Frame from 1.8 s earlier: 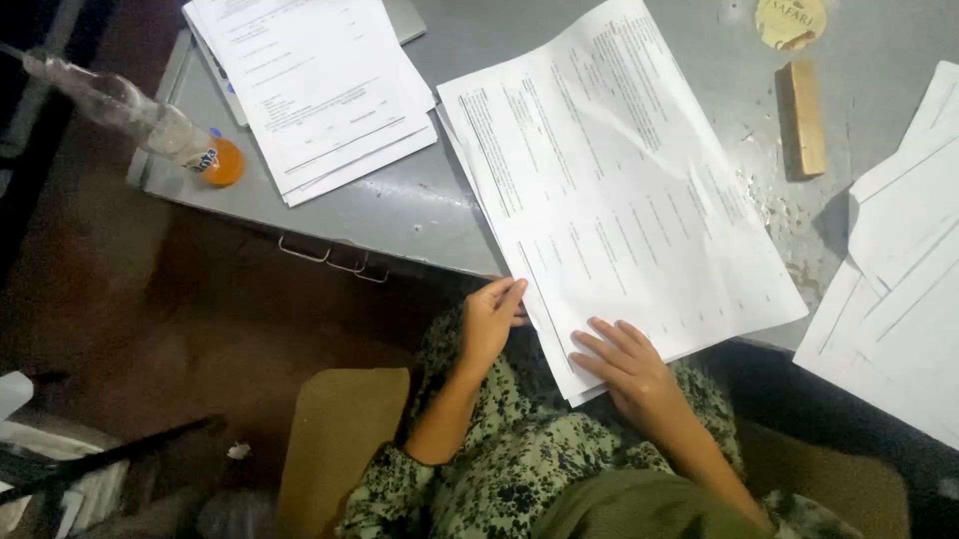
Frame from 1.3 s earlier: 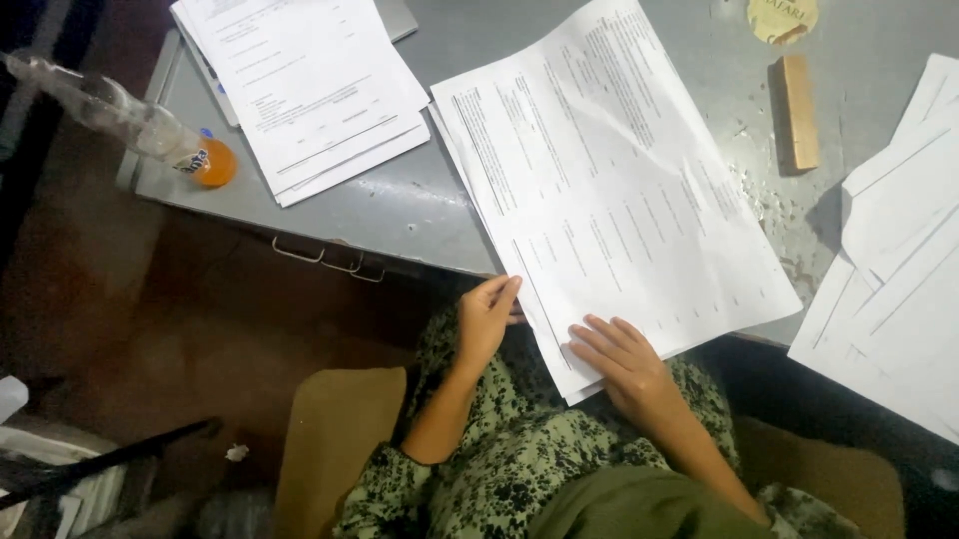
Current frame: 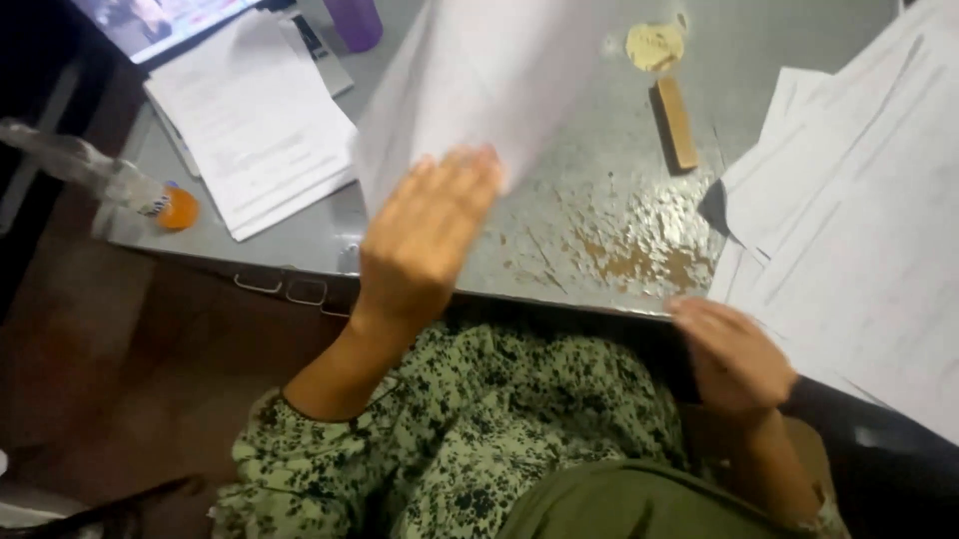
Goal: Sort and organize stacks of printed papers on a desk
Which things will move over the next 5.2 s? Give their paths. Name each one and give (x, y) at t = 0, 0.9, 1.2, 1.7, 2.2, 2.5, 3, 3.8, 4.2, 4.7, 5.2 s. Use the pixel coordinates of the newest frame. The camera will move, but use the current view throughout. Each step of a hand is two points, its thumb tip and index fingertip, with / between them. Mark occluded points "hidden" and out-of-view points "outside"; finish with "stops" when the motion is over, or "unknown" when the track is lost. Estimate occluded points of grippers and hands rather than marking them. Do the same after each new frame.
large printed paper sheet: (472, 82) (522, 184) (526, 187) (521, 189) (515, 203) (498, 201) (510, 252) (548, 184) (547, 174) (534, 166) (528, 161)
wooden block: (676, 124) (676, 124) (676, 124) (676, 124) (676, 124) (676, 124) (687, 114) (809, 163) stops
left hand: (474, 187)/(504, 173) (560, 357)/(567, 362) (495, 288)/(529, 311) (496, 285)/(522, 310) (488, 294)/(487, 318) (438, 275)/(446, 285) (434, 295)/(428, 327) (468, 240)/(476, 244) (499, 265)/(480, 239) (503, 269)/(489, 255) (473, 260)/(468, 272)
right hand: (691, 345)/(675, 323) (584, 308)/(584, 274) (583, 305)/(592, 257) (660, 255)/(701, 219) (571, 318)/(562, 296) (625, 263)/(625, 251) (701, 130)/(693, 127) (510, 284)/(504, 245) (516, 271)/(506, 243) (526, 263)/(518, 246) (531, 258)/(521, 251)

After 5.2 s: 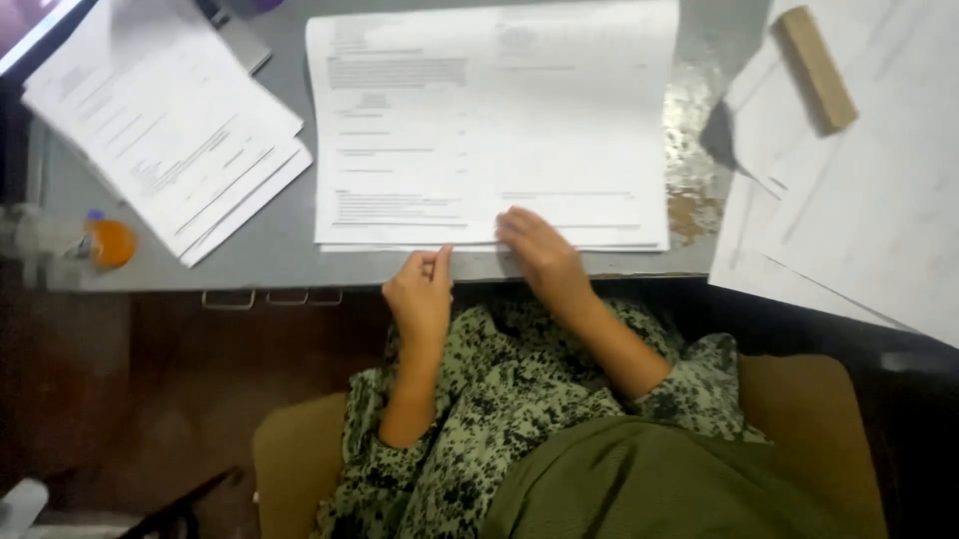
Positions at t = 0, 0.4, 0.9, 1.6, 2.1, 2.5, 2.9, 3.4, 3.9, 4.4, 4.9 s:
large printed paper sheet: (491, 127) (485, 117) (482, 126) (487, 124) (488, 125) (502, 173) (536, 193) (537, 166) (527, 153) (517, 145) (516, 145)
left hand: (449, 250)/(446, 264) (496, 281)/(477, 246) (498, 283)/(480, 250) (500, 282)/(484, 249) (497, 282)/(482, 264) (462, 285)/(486, 292) (434, 226)/(429, 223) (430, 151)/(417, 147) (423, 156)/(413, 149) (417, 156)/(407, 149) (414, 153)/(407, 148)
right hand: (512, 240)/(499, 234) (503, 229)/(497, 229) (513, 240)/(502, 237) (510, 240)/(512, 240) (498, 263)/(507, 239) (506, 291)/(491, 280) (471, 324)/(458, 301) (496, 233)/(500, 171) (495, 228)/(496, 168) stops

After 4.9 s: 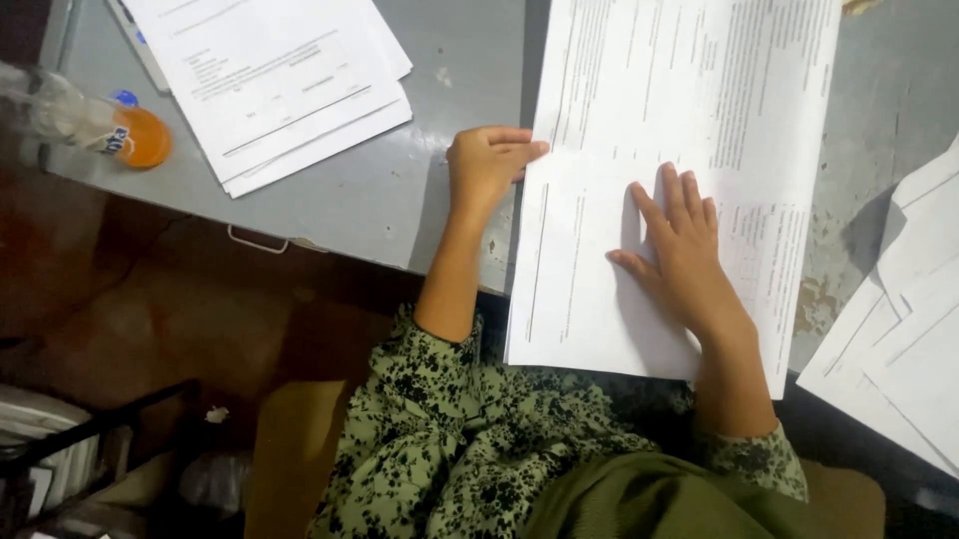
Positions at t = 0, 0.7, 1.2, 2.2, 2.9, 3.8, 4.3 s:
large printed paper sheet: (667, 177) (667, 180) (666, 174) (672, 202) (653, 181) (641, 129) (642, 90)
left hand: (544, 148)/(530, 135) (540, 144)/(527, 131) (541, 157)/(526, 136) (556, 162)/(529, 140) (543, 152)/(517, 132) (513, 80)/(493, 66) (510, 42)/(482, 29)
right hand: (608, 252)/(631, 188) (597, 250)/(620, 185) (593, 253)/(618, 182) (594, 214)/(608, 175) (743, 223)/(786, 202) (745, 195)/(768, 164) (753, 137)/(762, 127)

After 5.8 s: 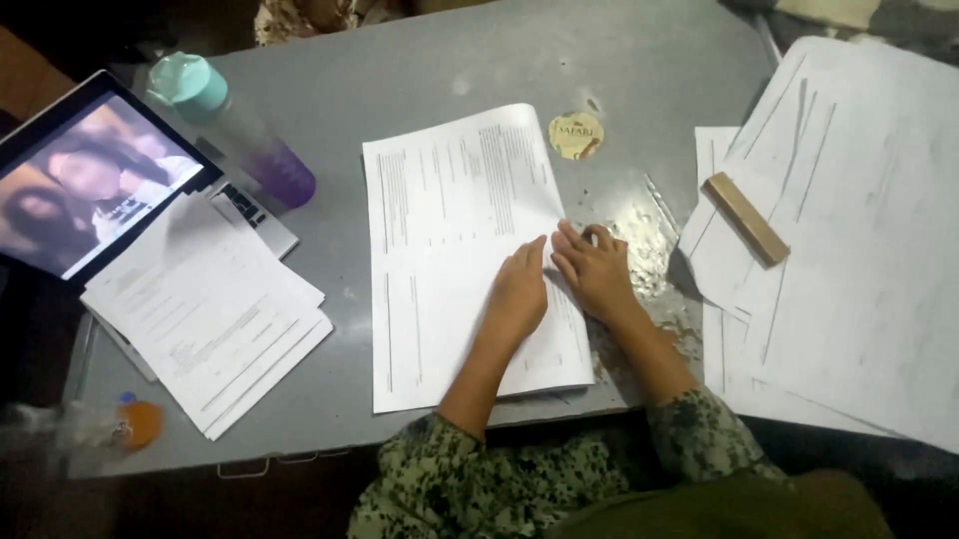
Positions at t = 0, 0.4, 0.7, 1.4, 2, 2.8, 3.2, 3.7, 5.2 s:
large printed paper sheet: (469, 258) (473, 264) (474, 270) (470, 292) (466, 285) (463, 290) (457, 284) stops
wooden block: (746, 219) (746, 219) (746, 219) (746, 219) (746, 219) (746, 219) (736, 225) (580, 282) (581, 270)
left hand: (532, 275)/(544, 238) (540, 269)/(546, 239) (556, 273)/(553, 241) (574, 312)/(557, 274) (567, 314)/(545, 271) (563, 304)/(546, 267) (558, 297)/(547, 263) (566, 289)/(538, 249) (526, 287)/(518, 243)
right hand: (555, 257)/(553, 241) (563, 280)/(559, 265) (571, 353)/(574, 332) (591, 332)/(595, 299) (546, 214)/(576, 160) (571, 143)/(581, 92) (733, 244)/(736, 224) (579, 313)/(569, 281) (574, 281)/(588, 288)

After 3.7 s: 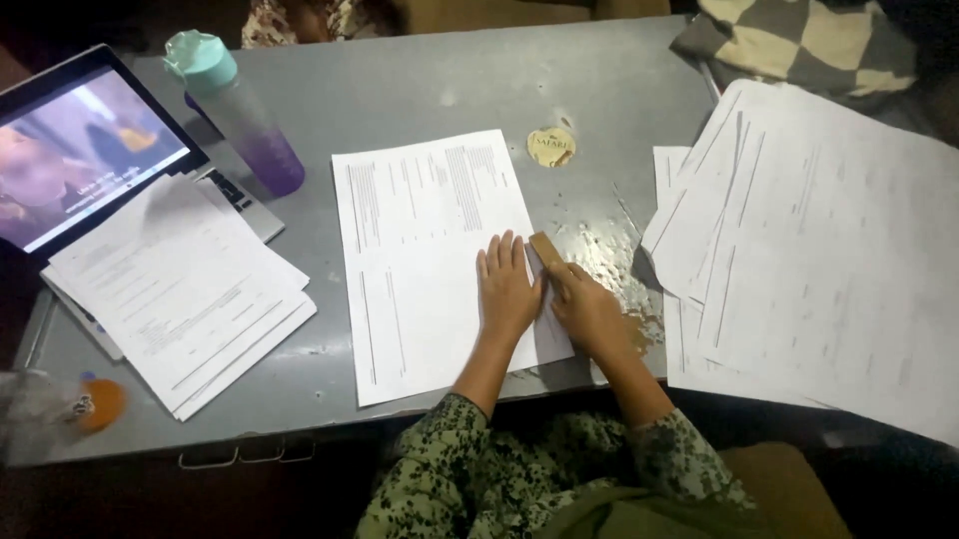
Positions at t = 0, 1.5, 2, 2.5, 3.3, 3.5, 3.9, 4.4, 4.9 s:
large printed paper sheet: (442, 262) (444, 260) (446, 267) (475, 314) (487, 354) (495, 357) (502, 363) (509, 350) (494, 327)
wooden block: (557, 271) (562, 261) (612, 408) (754, 282) (755, 290) stops
left hand: (544, 277)/(520, 240) (509, 271)/(503, 231) (529, 275)/(517, 242) (571, 359)/(564, 317) (415, 399)/(402, 372) (412, 401)/(408, 378) (417, 405)/(411, 382) (471, 361)/(462, 329) (411, 391)/(414, 401)
right hand: (556, 298)/(548, 268) (552, 267)/(564, 276) (620, 436)/(605, 409) (747, 295)/(753, 288) (605, 391)/(597, 433) (616, 385)/(592, 414) (636, 370)/(632, 361) (585, 361)/(569, 333) (505, 420)/(480, 400)

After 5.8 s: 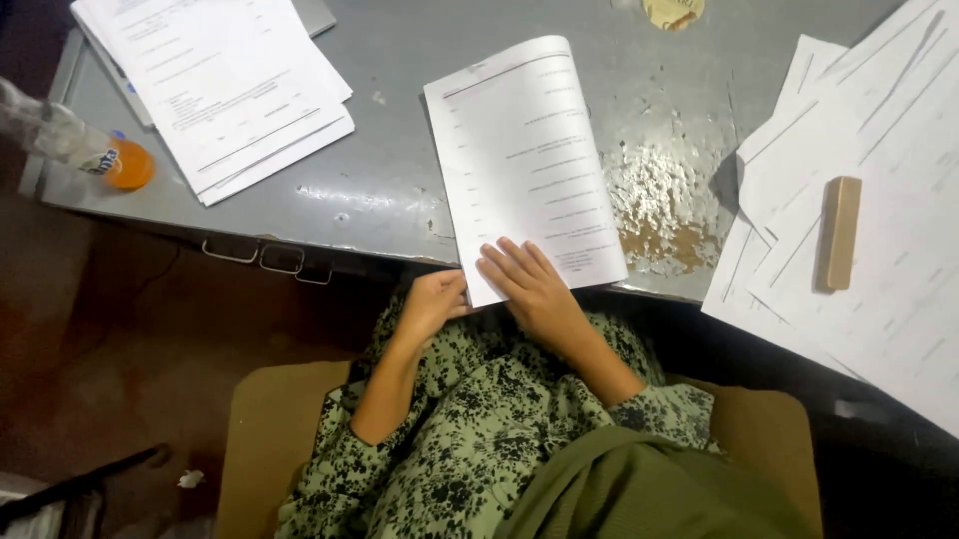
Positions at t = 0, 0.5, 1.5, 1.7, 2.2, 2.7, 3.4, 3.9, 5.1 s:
large printed paper sheet: (524, 168) (525, 163) (517, 147) (513, 133) (512, 137) (514, 129) (507, 114) (505, 120) (508, 122)
wooden block: (839, 234) (839, 234) (839, 234) (839, 234) (839, 234) (839, 234) (839, 234) (839, 234) (595, 224)
left hand: (470, 276)/(473, 272) (467, 280)/(472, 271) (423, 239)/(416, 223) (417, 219)/(410, 202) (415, 212)/(402, 204) (415, 211)/(402, 201) (505, 207)/(530, 185) (524, 217)/(542, 198) (553, 255)/(548, 219)
right hand: (500, 288)/(476, 264) (477, 304)/(468, 254) (597, 231)/(574, 207) (580, 231)/(559, 206) (568, 242)/(563, 226) (562, 243)/(552, 220) (572, 232)/(559, 192) (566, 276)/(547, 237) (603, 232)/(578, 229)

